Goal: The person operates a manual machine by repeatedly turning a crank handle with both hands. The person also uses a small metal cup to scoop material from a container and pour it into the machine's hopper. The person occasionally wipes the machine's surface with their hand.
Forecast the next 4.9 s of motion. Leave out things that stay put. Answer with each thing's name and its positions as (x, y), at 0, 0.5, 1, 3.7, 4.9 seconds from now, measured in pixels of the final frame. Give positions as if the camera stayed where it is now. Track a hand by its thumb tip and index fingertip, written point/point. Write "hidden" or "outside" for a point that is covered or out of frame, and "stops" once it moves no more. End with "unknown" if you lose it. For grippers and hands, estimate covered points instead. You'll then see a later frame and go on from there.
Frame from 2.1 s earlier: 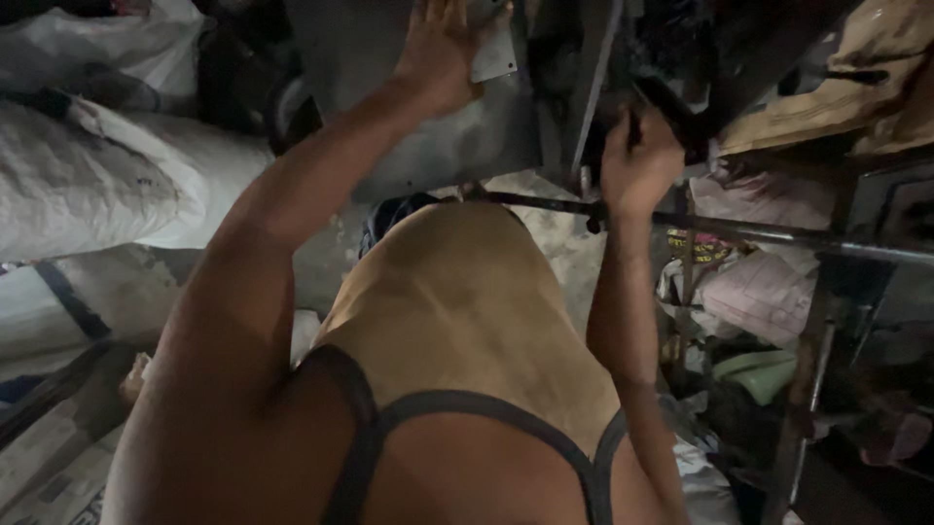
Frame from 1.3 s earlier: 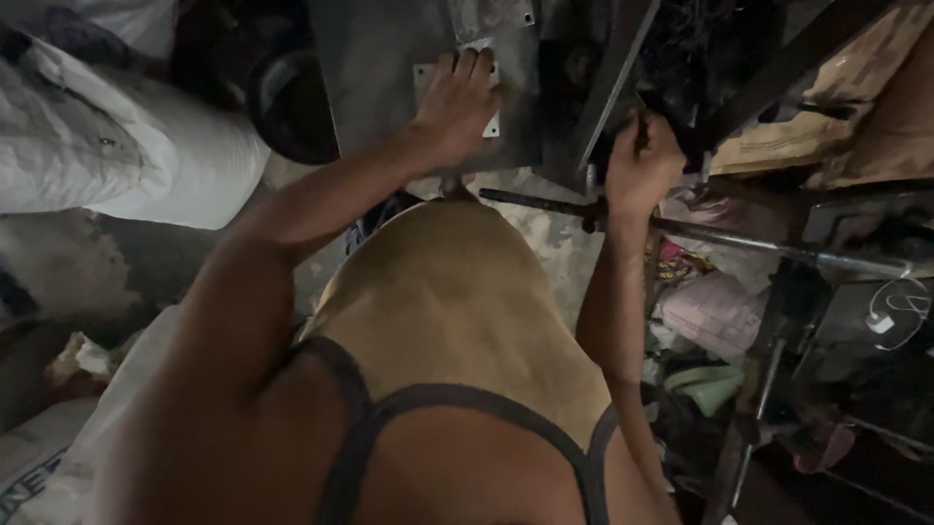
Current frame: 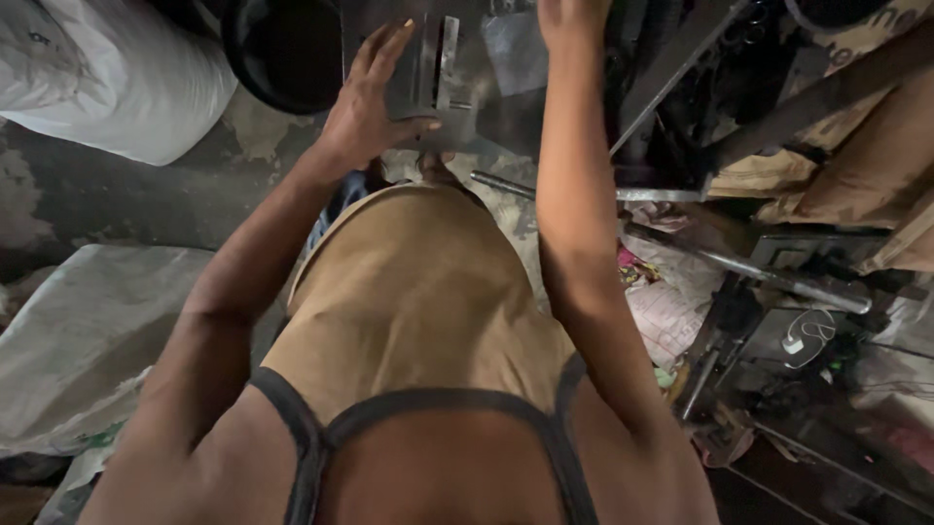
long steel crank handle bar: (657, 239) (657, 239) (657, 239) (657, 239) (625, 265)
left hand: (431, 131)/(407, 23) (438, 126)/(410, 27) (434, 116)/(408, 13) outside (433, 142)/(431, 125)

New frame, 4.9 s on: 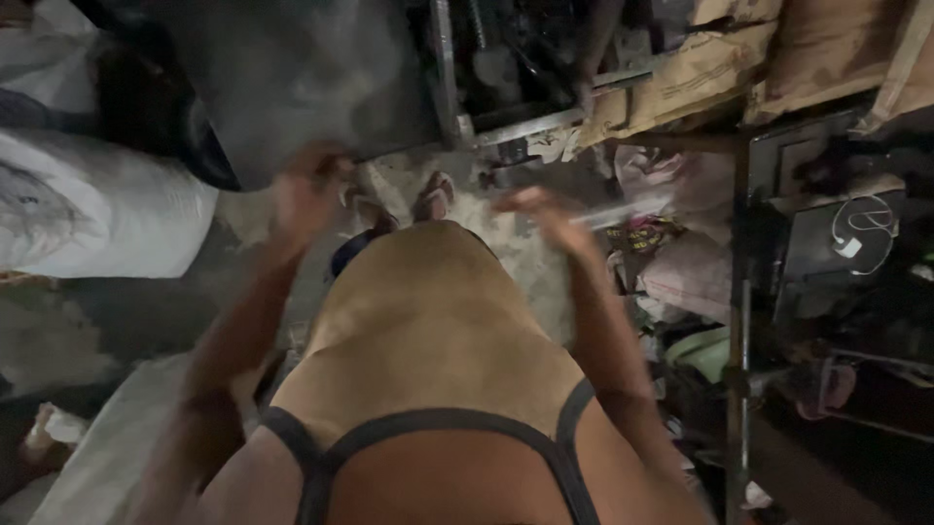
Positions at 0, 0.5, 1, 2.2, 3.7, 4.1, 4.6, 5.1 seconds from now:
long steel crank handle bar: (584, 222) (536, 160) (512, 174) (512, 164) (524, 169) stops
left hand: (343, 167)/(339, 152) (403, 216)/(385, 206) (375, 215)/(362, 217) (453, 183)/(433, 178) (470, 189)/(454, 184) (472, 188)/(453, 180) (474, 187)/(451, 184) (470, 193)/(449, 186)
right hand: (528, 201)/(498, 209) (728, 84)/(717, 97) (729, 89)/(695, 84) outside outside outside outside outside

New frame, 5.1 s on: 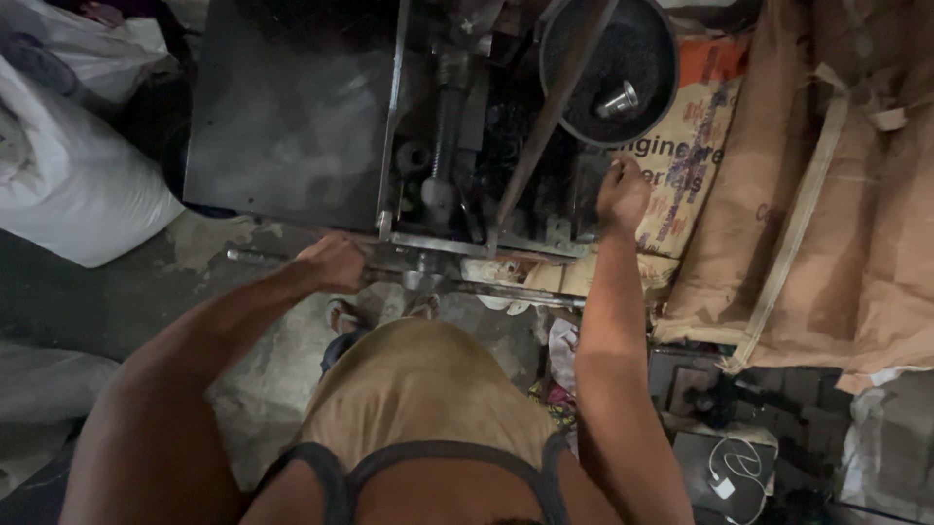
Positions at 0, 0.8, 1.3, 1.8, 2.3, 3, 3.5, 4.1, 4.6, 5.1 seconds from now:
long steel crank handle bar: (429, 281) (436, 286) (443, 259) (447, 255) (442, 267) (453, 279) (401, 298) (505, 287) (460, 299) (460, 299)
left hand: (364, 284)/(348, 272) (360, 286)/(350, 279) (367, 267)/(358, 257) (372, 267)/(364, 256) (294, 258)/(281, 248) (316, 267)/(308, 262) (333, 214)/(335, 206) (323, 214)/(327, 203) (369, 133)/(370, 113) (423, 57)/(420, 57)
right hand: (618, 162)/(617, 155) (632, 175)/(632, 160) (617, 220)/(617, 199) (623, 214)/(613, 204) (618, 222)/(609, 215) (651, 273)/(632, 287) (340, 298)/(317, 284) (671, 288)/(668, 279) (594, 170)/(614, 157) (485, 69)/(481, 78)

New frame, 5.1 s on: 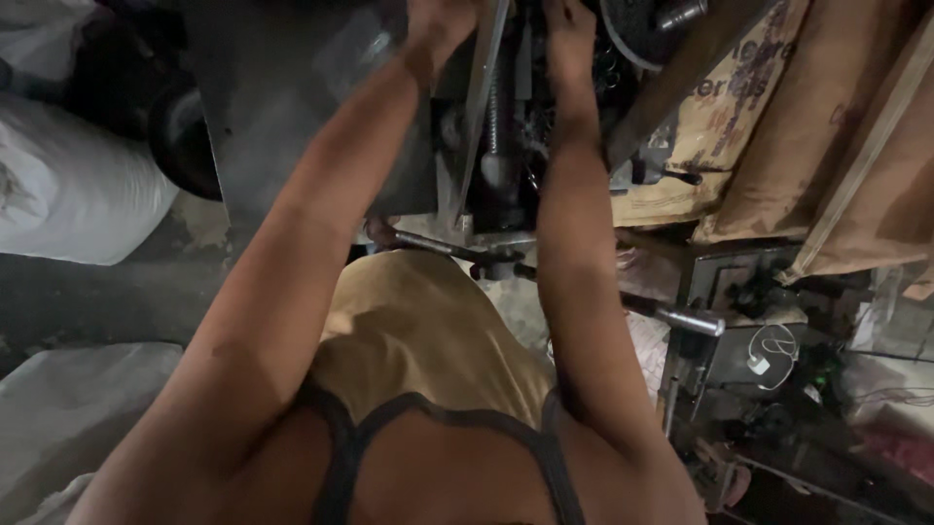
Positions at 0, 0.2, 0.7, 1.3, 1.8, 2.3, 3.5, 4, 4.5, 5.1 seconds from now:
slotted metal mold half: hidden hidden (331, 124) (315, 160) (363, 125) (378, 89) (312, 189) (320, 181) (344, 173) (345, 173)
metal mold plate with corner holes: hidden hidden (343, 116) (326, 158) (368, 123) (386, 86) hidden (381, 114) (408, 89) (402, 104)
left hand: outside (460, 6)/(456, 3) (338, 161)/(276, 109) (328, 207)/(309, 122) (402, 164)/(401, 111) (383, 121)/(377, 77) (322, 229)/(301, 157) (324, 227)/(275, 152) (324, 226)/(287, 156) (349, 216)/(308, 137)
right hand: outside/(543, 5) outside outside (658, 29)/(649, 16) (498, 195)/(502, 186) (499, 186)/(503, 181) (308, 193)/(323, 183) (403, 143)/(404, 148) (425, 43)/(434, 44) (450, 128)/(397, 70)

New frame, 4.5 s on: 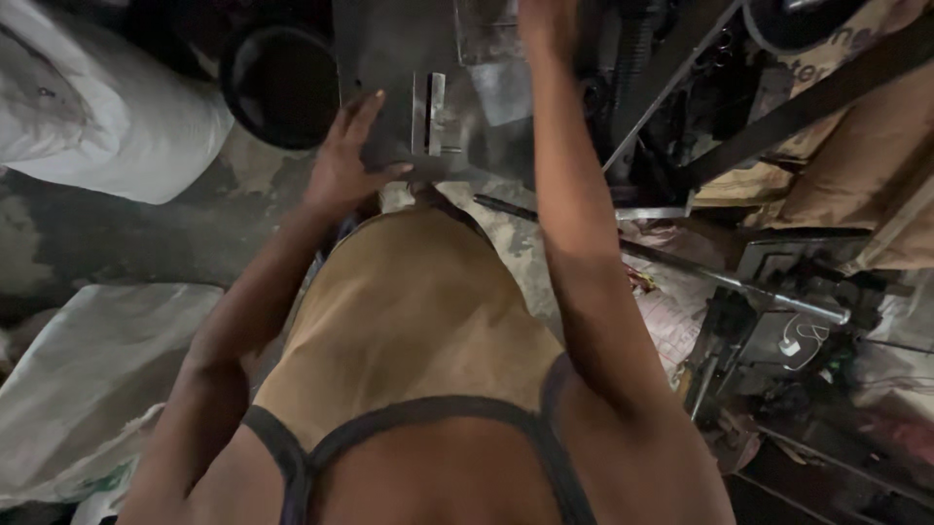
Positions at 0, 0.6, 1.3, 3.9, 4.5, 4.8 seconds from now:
long steel crank handle bar: (657, 258) (657, 258) (657, 258) (657, 258) (553, 219) (556, 222)
metal mold plate with corner holes: (495, 31) (493, 45) (459, 126) hidden hidden hidden
left hand: (407, 171)/(380, 91) (431, 163)/(404, 71) (424, 158)/(415, 77) unknown
right hand: outside (538, 76)/(492, 5) (457, 173)/(474, 100) (639, 162)/(640, 153) (652, 228)/(693, 218) (494, 238)/(481, 235)

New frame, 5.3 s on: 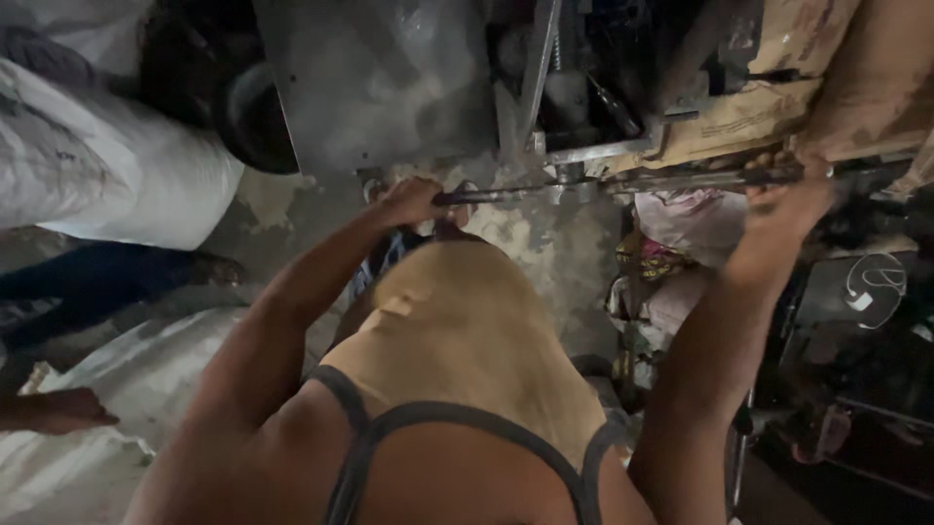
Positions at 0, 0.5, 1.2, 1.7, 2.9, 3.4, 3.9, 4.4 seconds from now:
long steel crank handle bar: (598, 187) (570, 186) (571, 174) (545, 157) (544, 179) (551, 182) stops
left hand: (449, 214)/(434, 198) (428, 202)/(415, 195) (501, 193)/(485, 176) (474, 183)/(465, 162) (482, 199)/(466, 189) (481, 194)/(467, 187) (481, 191)/(459, 189) (483, 196)/(458, 187)
right hand: (801, 155)/(787, 161) (790, 144)/(768, 149) (797, 135)/(802, 128) outside outside outside outside outside

